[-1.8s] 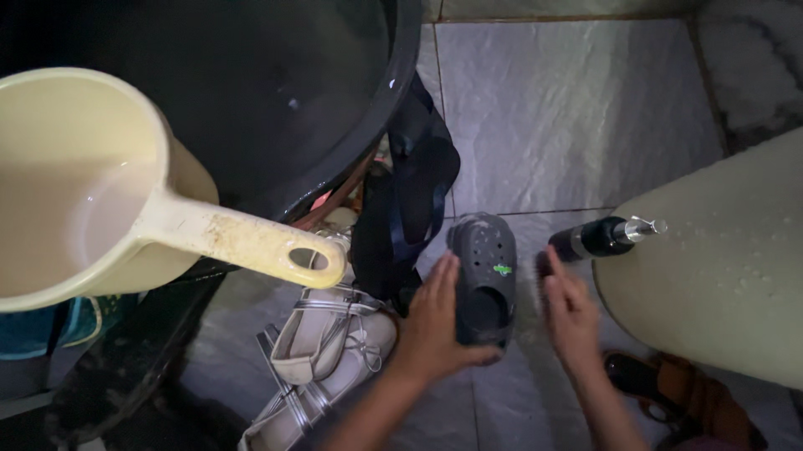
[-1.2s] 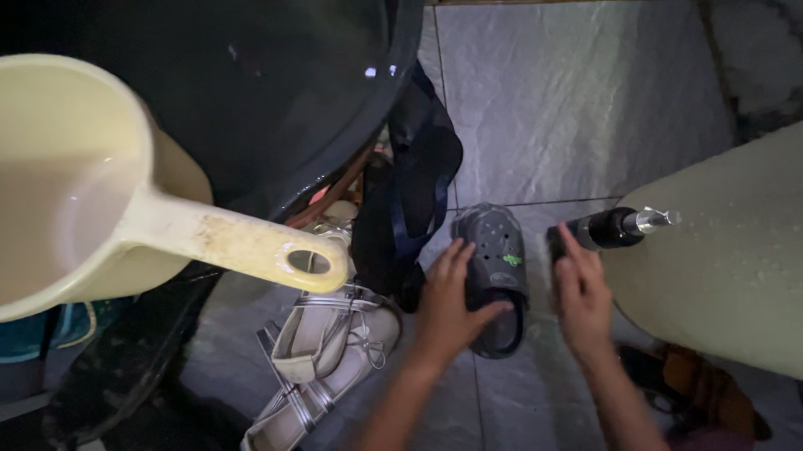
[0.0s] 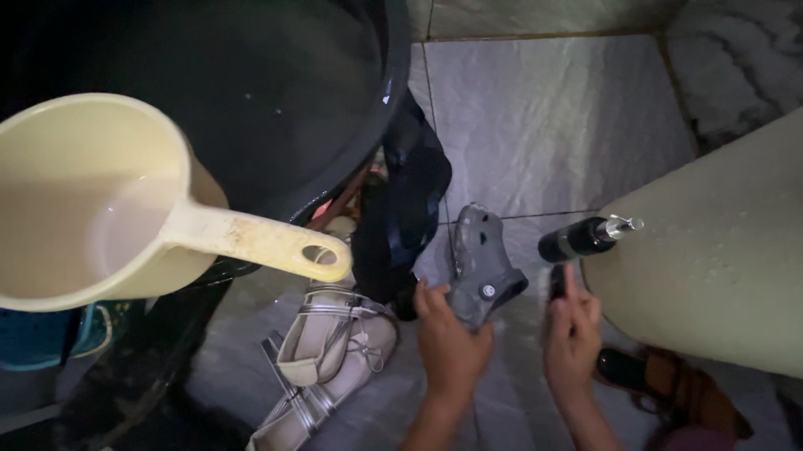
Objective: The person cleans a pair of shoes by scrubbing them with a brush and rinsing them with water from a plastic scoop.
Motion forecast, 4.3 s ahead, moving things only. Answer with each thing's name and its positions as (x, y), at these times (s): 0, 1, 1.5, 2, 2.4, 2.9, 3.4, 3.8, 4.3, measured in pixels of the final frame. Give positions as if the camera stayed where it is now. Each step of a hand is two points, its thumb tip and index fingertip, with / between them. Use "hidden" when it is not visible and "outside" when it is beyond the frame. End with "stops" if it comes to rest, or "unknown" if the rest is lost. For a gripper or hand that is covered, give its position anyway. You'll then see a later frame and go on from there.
gray clog with one green charm: (483, 267) (475, 301) (489, 295) (486, 297) (491, 295) (486, 292) (483, 280) (495, 276) (486, 278)
black scrub brush: (558, 286) (547, 283) (499, 318) (503, 277) (505, 272) (507, 302) (511, 344) (504, 350) (505, 284)
left hand: (485, 319)/(445, 290) (465, 306)/(460, 302) (453, 298)/(492, 297) (460, 307)/(494, 302) (462, 303)/(495, 292) (460, 303)/(490, 288) (448, 279)/(470, 266) (457, 284)/(480, 274) (452, 286)/(476, 275)
right hand: (546, 299)/(551, 270) (568, 260)/(545, 253) (503, 339)/(510, 307) (490, 300)/(501, 279) (492, 285)/(503, 274) (497, 275)/(502, 279) (517, 376)/(490, 324) (500, 367)/(494, 323) (496, 302)/(509, 281)

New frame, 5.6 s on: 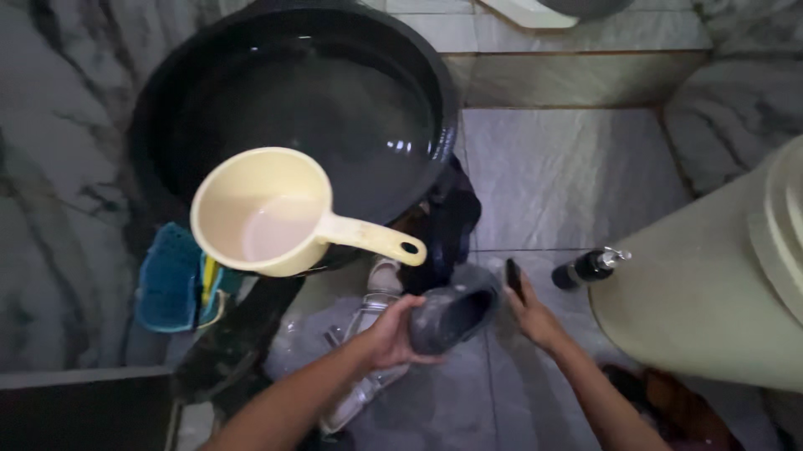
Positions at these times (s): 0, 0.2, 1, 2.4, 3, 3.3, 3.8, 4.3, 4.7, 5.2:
gray clog with one green charm: (453, 312) (422, 324) (415, 314) (448, 297) (462, 315) (449, 289) (464, 273) (503, 263) (487, 261) (448, 295)
black scrub brush: (514, 281) (479, 305) stops
cream plastic water scoop: (276, 215) (276, 215) (319, 137) (424, 158) (473, 202) (500, 196) (558, 176) (579, 149) (568, 127) (342, 116)
left hand: (415, 293)/(445, 307) (385, 294)/(406, 313) (393, 287)/(375, 276) (426, 245)/(430, 244) (463, 321)/(456, 301) (465, 292)/(459, 266) (447, 252)/(449, 252) (464, 225)/(483, 231) (440, 234)/(460, 240) (416, 270)/(447, 275)
right hand: (508, 288)/(525, 265) (485, 238)/(503, 223) (374, 172)/(383, 168) (451, 237)/(456, 243) (493, 272)/(501, 276) (527, 265)/(535, 259) (575, 252)/(585, 248) (598, 237)/(612, 242) (581, 222)/(604, 217) (399, 151)/(396, 132)

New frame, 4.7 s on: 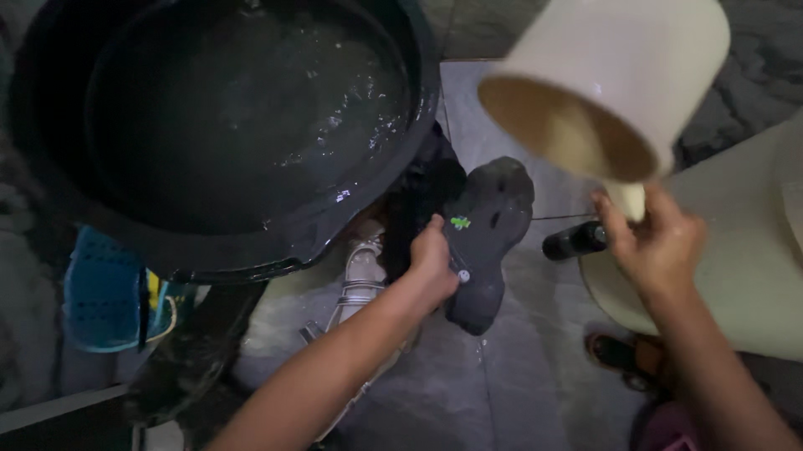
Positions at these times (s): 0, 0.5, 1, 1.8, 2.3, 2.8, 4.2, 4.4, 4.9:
gray clog with one green charm: (487, 241) (447, 280) (436, 309) (478, 243) (496, 249) (503, 272) (665, 16) outside outside
cream plastic water scoop: (605, 90) (329, 75) (325, 87) (503, 107) (520, 136) (466, 110) (289, 111) stops
left hand: (435, 213)/(457, 218) (410, 254)/(445, 259) (426, 268)/(450, 290) (445, 195)/(460, 203) (507, 239)/(497, 218) (469, 230)/(469, 238) (620, 47)/(596, 68) (628, 19)/(627, 31) outside
right hand: (601, 201)/(627, 195) (390, 120)/(385, 97) (402, 134)/(406, 150) (543, 186)/(560, 194) (565, 207)/(584, 212) (535, 180)/(551, 182) (646, 59)/outside (659, 12)/outside outside

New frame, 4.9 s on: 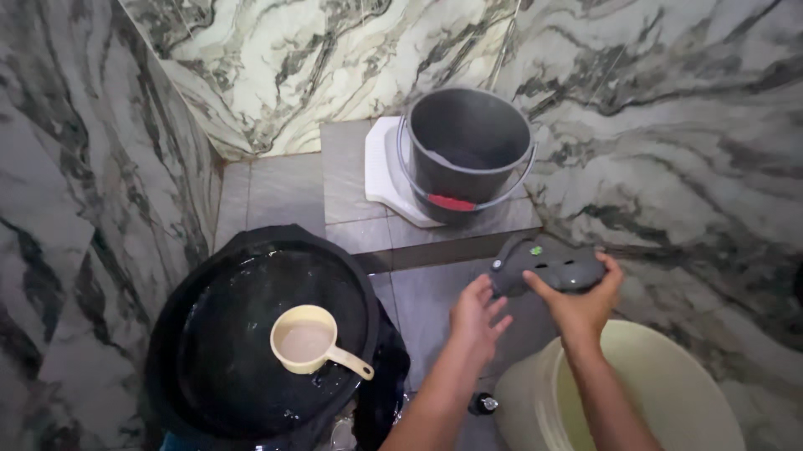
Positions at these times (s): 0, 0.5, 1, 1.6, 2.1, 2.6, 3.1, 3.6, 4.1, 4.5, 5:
gray clog with one green charm: (550, 267) (476, 138) hidden hidden hidden hidden hidden hidden hidden hidden hidden
cream plastic water scoop: (310, 340) (310, 340) (310, 340) (310, 340) (310, 340) (310, 340) (310, 340) (310, 340) (370, 305) (347, 322) (425, 341)
left hand: (483, 280)/(488, 279) (479, 264)/(482, 258) (450, 322)/(459, 315) outside outside outside outside outside outside outside (428, 442)/(459, 448)
right hand: (529, 272)/(600, 251) (530, 168)/(588, 157) (517, 262)/(528, 249) (424, 396)/(418, 397) outside outside outside (436, 440)/(428, 414) (391, 349)/(412, 333) (380, 349)/(385, 342) (446, 396)/(462, 395)

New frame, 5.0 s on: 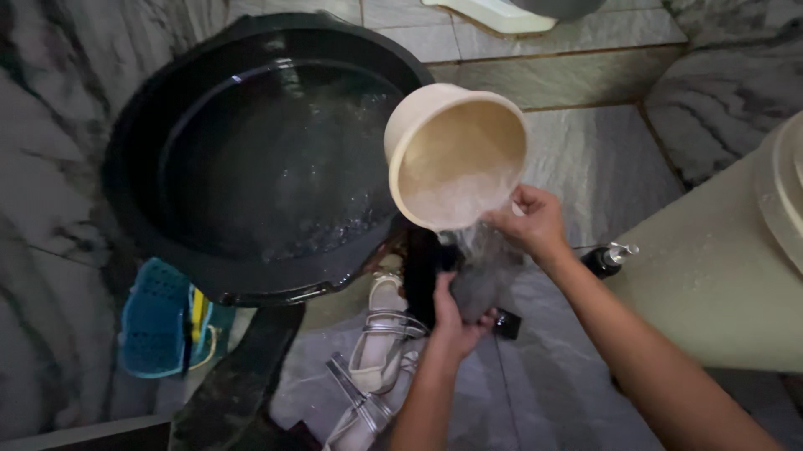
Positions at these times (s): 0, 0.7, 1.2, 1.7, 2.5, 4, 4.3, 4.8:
gray clog with several colorful charms: (483, 278) (511, 291) (495, 306) (505, 311) (474, 310) (463, 343) (456, 348) (430, 350)
black scrub brush: (504, 323) (504, 323) (504, 323) (504, 323) (504, 323) (504, 323) (483, 315) (451, 315)
cream plastic water scoop: (457, 158) (514, 198) (383, 175) (220, 226) stops
black pump bottle: (604, 261) (604, 261) (604, 261) (604, 261) (529, 348) (560, 273) stops
left hand: (451, 272)/(486, 279) (497, 276)/(486, 269) (481, 277)/(450, 272) (461, 265)/(434, 257) (429, 266)/(440, 256) (436, 279)/(440, 275) (438, 299)/(445, 275) (403, 285)/(435, 286)
right hand: (484, 211)/(504, 211) (546, 240)/(567, 237) (441, 194)/(449, 172) (590, 263)/(656, 229) (500, 334)/(505, 262) (505, 317)/(504, 291) (485, 324)/(472, 292) (466, 316)/(475, 276)

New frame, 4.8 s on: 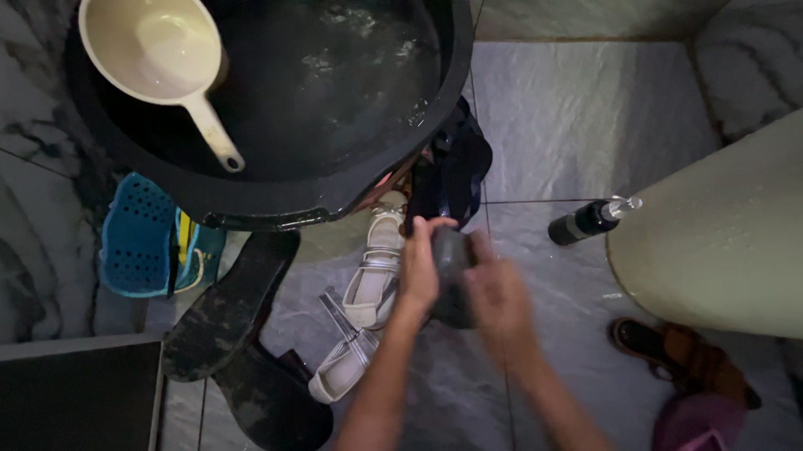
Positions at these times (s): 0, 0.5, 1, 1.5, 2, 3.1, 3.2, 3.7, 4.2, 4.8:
gray clog with several colorful charms: (452, 276) (457, 283) (458, 281) (489, 265) (507, 263) (468, 279) (472, 283) (467, 298) (495, 298) (465, 312)
black scrub brush: (474, 251) (481, 242) (477, 271) (514, 287) (501, 293) (506, 285) (523, 280) (509, 265) (532, 279) (473, 299)
left hand: (418, 222)/(453, 228) (415, 234)/(448, 239) (419, 236)/(446, 238) (467, 224)/(477, 218) (492, 232)/(495, 226) (460, 272)/(450, 235) (456, 277)/(447, 239) (439, 289)/(440, 246) (494, 319)/(481, 231) (463, 338)/(471, 285)
right hand: (485, 261)/(500, 220) (482, 260)/(494, 233) (472, 280)/(487, 247) (488, 305)/(490, 267) (492, 325)/(488, 304) (511, 291)/(520, 256) (506, 289)/(511, 253) (508, 288)/(511, 251) (514, 300)/(506, 258) (488, 307)/(483, 272)

